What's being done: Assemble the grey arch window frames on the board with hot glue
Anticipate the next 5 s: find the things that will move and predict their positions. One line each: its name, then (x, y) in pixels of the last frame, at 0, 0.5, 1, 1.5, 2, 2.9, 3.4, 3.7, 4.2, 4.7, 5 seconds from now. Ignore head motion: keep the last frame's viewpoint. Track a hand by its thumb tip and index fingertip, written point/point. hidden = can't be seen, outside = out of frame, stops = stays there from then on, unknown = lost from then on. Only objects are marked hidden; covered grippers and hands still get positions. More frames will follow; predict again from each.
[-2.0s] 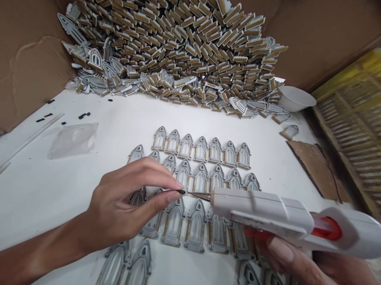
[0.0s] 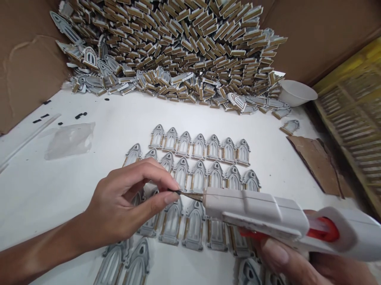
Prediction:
left hand: (171, 196)/(176, 191) (171, 195)/(178, 190) (171, 194)/(179, 189) (169, 196)/(184, 192) (172, 196)/(180, 190) (169, 204)/(183, 193) (173, 199)/(182, 192) (172, 199)/(181, 193) (169, 199)/(186, 192) (172, 197)/(182, 192) (172, 198)/(183, 193)
right hand: (246, 239)/(222, 203) (247, 240)/(221, 205) (246, 239)/(220, 202) (248, 245)/(235, 212) (249, 243)/(236, 209) (246, 244)/(230, 210) (242, 242)/(222, 207) (246, 245)/(224, 207) (245, 242)/(225, 207) (246, 244)/(229, 208) (249, 245)/(232, 212)

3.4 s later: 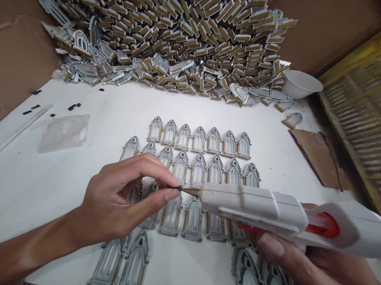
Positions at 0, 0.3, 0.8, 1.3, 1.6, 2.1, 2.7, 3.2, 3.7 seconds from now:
right hand: (241, 235)/(221, 200) (245, 237)/(224, 201) (244, 235)/(224, 200) (245, 237)/(228, 201) (248, 237)/(232, 205) (247, 238)/(229, 206) (246, 240)/(228, 203) (243, 237)/(225, 200) (243, 235)/(224, 198)

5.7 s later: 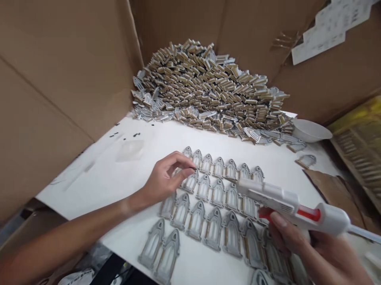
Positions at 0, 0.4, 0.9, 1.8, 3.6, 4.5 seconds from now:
white hot glue gun: (304, 205) (327, 195) (298, 194) (291, 195) (287, 193) (288, 192)
small black piece: (196, 169) (184, 156) (191, 158) (190, 163) (198, 179) (194, 167)
left hand: (193, 171)/(194, 169) (186, 160)/(182, 157) (188, 160)/(184, 160) (192, 164)/(187, 162) (198, 179)/(202, 177) (197, 168)/(196, 167)

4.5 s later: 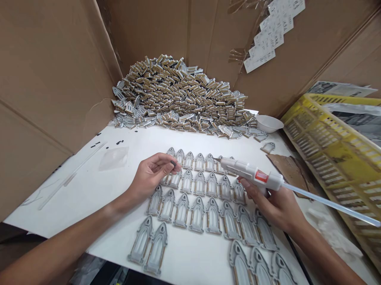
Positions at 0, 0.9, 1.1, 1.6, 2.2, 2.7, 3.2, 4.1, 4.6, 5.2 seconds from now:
white hot glue gun: (251, 173) (254, 174) (254, 174) (252, 179) (247, 191) (246, 190) (246, 192) (241, 195) stops
small black piece: (174, 164) (174, 165) (175, 166) (177, 166) (180, 166) (180, 166) (183, 173) (187, 181) (187, 182) (189, 184)
left hand: (176, 164)/(176, 164) (177, 170)/(177, 168) (177, 170)/(176, 168) (179, 170)/(179, 167) (180, 169)/(181, 166) (182, 170)/(182, 164) (184, 174)/(180, 172) (187, 184)/(184, 179) (187, 185)/(185, 181) (190, 187)/(187, 183)
right hand: (241, 182)/(241, 189) (244, 182)/(248, 192) (244, 182)/(248, 192) (240, 190)/(239, 194) (235, 200)/(245, 214) (236, 201)/(241, 214) (232, 203)/(233, 209) (230, 207)/(224, 211) (229, 207)/(225, 212) (227, 208)/(223, 215)

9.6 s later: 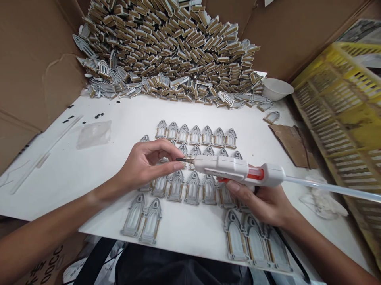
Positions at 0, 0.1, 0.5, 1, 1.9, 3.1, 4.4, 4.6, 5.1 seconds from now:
white hot glue gun: (239, 169) (239, 169) (240, 169) (241, 169) (242, 169) (249, 166) (220, 183) stops
left hand: (183, 166)/(183, 160) (184, 166)/(183, 160) (184, 164)/(182, 159) (182, 164)/(182, 159) (179, 162)/(181, 159) (178, 160)/(177, 155) (181, 163)/(183, 160) stops
right hand: (224, 183)/(218, 185) (224, 184)/(218, 185) (225, 183)/(217, 183) (226, 183)/(218, 182) (226, 183)/(219, 181) (230, 178)/(229, 182) (224, 186)/(216, 181) stops

